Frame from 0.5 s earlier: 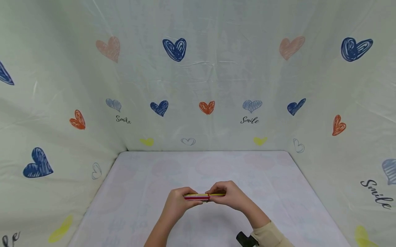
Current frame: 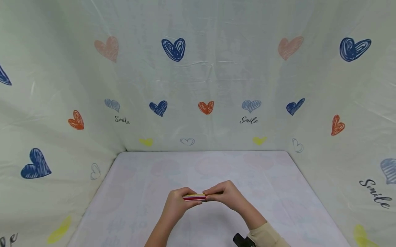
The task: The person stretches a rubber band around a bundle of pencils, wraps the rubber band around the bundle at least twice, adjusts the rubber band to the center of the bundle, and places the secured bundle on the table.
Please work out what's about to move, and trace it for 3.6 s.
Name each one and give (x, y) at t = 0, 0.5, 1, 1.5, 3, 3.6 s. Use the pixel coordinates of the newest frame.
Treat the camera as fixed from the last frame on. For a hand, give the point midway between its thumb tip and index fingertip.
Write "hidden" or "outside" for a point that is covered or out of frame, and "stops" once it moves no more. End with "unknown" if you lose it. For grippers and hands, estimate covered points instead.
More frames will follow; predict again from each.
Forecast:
pencil bundle with rubber band: (203, 198) (201, 195) (199, 188) (199, 184) (205, 180) (205, 184)
left hand: (197, 202) (189, 197) (182, 187) (184, 182) (186, 179) (186, 186)
right hand: (203, 198) (209, 200) (213, 192) (212, 185) (221, 180) (221, 186)

